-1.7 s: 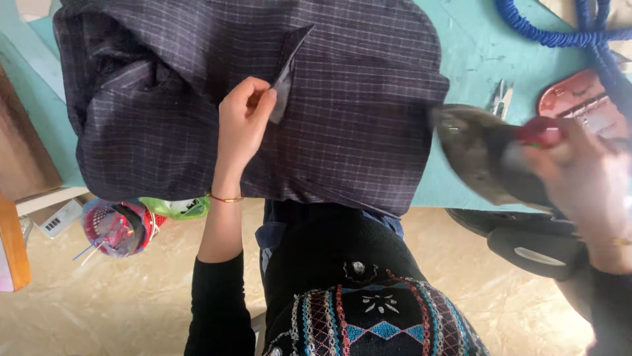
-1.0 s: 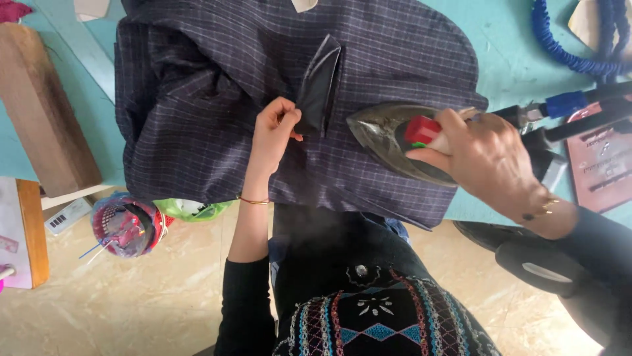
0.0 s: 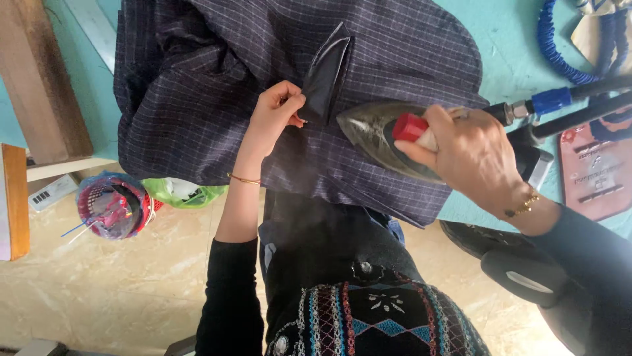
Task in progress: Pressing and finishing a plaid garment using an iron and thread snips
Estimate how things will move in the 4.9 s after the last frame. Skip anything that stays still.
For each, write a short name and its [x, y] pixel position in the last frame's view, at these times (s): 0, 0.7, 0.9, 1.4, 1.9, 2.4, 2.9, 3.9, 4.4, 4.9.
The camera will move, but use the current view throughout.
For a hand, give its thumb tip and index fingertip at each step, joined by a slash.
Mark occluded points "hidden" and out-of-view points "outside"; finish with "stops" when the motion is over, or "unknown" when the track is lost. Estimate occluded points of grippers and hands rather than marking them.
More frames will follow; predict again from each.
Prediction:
steam iron with red knob: [420, 141] [422, 132] [419, 141] [477, 202] [582, 215] [624, 196] outside stops
left hand: [305, 97]/[300, 108] [303, 96]/[299, 106] [303, 95]/[298, 106] [312, 90]/[304, 75] [429, 170]/[433, 123] [467, 172]/[467, 123] [458, 151]/[480, 115] [453, 155]/[481, 111] [455, 154]/[478, 113] [455, 155]/[483, 110]
right hand: [399, 142]/[436, 133] [406, 124]/[447, 109] [402, 141]/[441, 130] [465, 227]/[492, 209] [608, 201]/[611, 207] outside [461, 171]/[466, 147] [470, 135]/[471, 134] [466, 129]/[466, 136] [489, 146]/[472, 134]

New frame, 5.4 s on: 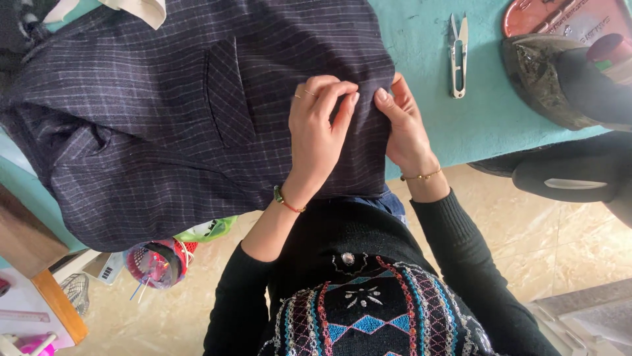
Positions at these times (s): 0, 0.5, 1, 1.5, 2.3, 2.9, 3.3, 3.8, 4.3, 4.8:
left hand: [359, 96]/[358, 88] [351, 99]/[348, 99] [356, 107]/[355, 106] [349, 108]/[355, 102] [346, 106]/[345, 104] [339, 102]/[336, 110] [339, 105]/[332, 112] [340, 105]/[336, 109] [340, 102]/[339, 107] [289, 101]/[302, 116]
right hand: [381, 90]/[382, 85] [368, 95]/[373, 80] [365, 99]/[361, 83] [365, 98]/[359, 87] [359, 101]/[369, 87] [355, 105]/[386, 93] [356, 106]/[388, 96] [356, 102]/[377, 91] [357, 99]/[372, 85] [422, 74]/[443, 66]

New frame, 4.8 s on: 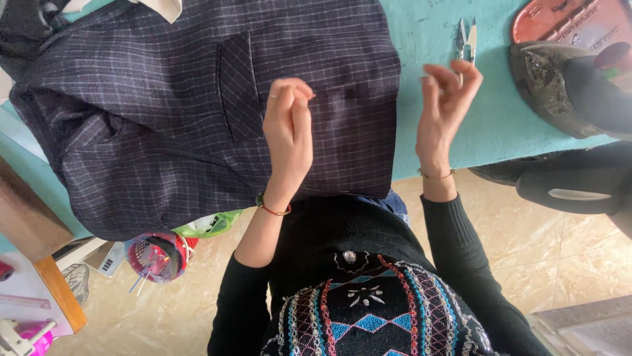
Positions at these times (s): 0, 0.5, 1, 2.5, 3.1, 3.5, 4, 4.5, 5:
dark plaid jacket: [209, 114] [205, 112] [192, 117] [193, 121] [188, 118] [185, 116] [188, 117] [196, 120] [197, 113]
steam iron with red knob: [573, 89] [573, 89] [573, 89] [588, 88] [460, 124] [285, 105] [278, 116] [294, 127] [337, 119]
left hand: [298, 97]/[310, 113] [313, 121]/[298, 79] [306, 138]/[282, 92] [375, 125]/[397, 102] [266, 140]/[255, 116] [207, 140]/[202, 122] [201, 142]/[200, 143] [196, 143]/[198, 152] [171, 152]/[185, 151]
right hand: [430, 77]/[451, 69] [336, 123]/[346, 74] [385, 138]/[391, 102] [611, 72]/[611, 58] [475, 115]/[497, 94] [262, 119]/[303, 94] [262, 133]/[301, 108] [274, 147]/[308, 118] [326, 131]/[356, 110]

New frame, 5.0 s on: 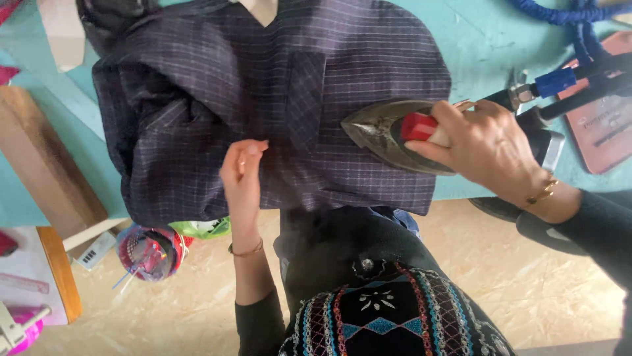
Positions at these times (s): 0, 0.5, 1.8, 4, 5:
dark plaid jacket: [272, 114] [272, 114] [270, 109] [276, 126] [271, 130]
steam iron with red knob: [425, 136] [493, 150] [631, 130] stops
left hand: [255, 146]/[263, 146] [285, 130]/[286, 129] [291, 150]/[288, 144] [357, 11]/[332, 25] [334, 63]/[314, 68]
right hand: [409, 146]/[444, 131] [496, 146]/[526, 132] [430, 49]/[430, 55] [441, 120]/[447, 94] [417, 187]/[440, 146]

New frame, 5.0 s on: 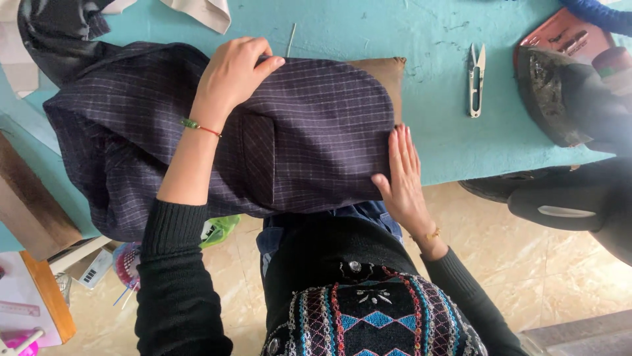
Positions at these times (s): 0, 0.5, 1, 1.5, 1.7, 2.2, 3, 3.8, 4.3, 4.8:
steam iron with red knob: [575, 99] [577, 92] [480, 122] [359, 75] [399, 99] [357, 86] [356, 92] [364, 86] [418, 94] [412, 119]
left hand: [281, 61]/[262, 67] [256, 42]/[238, 64] [261, 49]/[240, 61] [236, 34]/[212, 60] [237, 34]/[211, 59] [226, 30]/[221, 51] [226, 35]/[222, 58] [229, 33]/[211, 59] [231, 40]/[210, 62] [225, 37]/[203, 58]
right hand: [373, 177]/[393, 134] [592, 42]/[605, 25] [492, 101]/[518, 93] [341, 25]/[371, 39] [386, 72]/[416, 51] [329, 53]/[362, 31] [331, 69]/[364, 32] [337, 65]/[374, 42] [397, 42]/[436, 40] unknown

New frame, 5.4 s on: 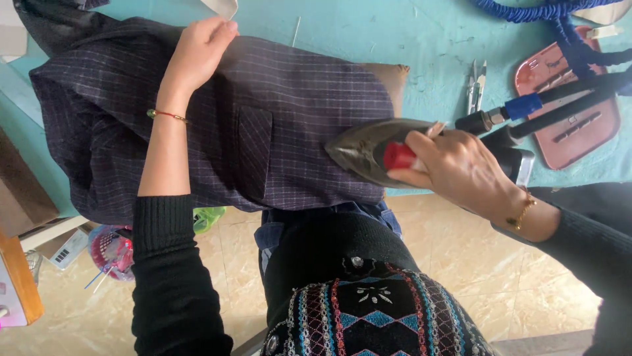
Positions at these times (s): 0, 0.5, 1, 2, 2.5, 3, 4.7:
dark plaid jacket: [215, 121] [215, 119] [215, 118] [222, 128] [231, 78] hidden [195, 116]
steam iron with red knob: [405, 153] [481, 179] [561, 126] [557, 133] stops
left hand: [235, 23]/[231, 47] [238, 26]/[212, 44] [243, 24]/[238, 30] [189, 44]/[188, 15] unknown
right hand: [391, 171]/[427, 159] [486, 179]/[493, 164] [607, 100]/[581, 106] [379, 226]/[383, 222] [443, 23]/[450, 37] [420, 167]/[414, 167] [377, 175]/[375, 161]

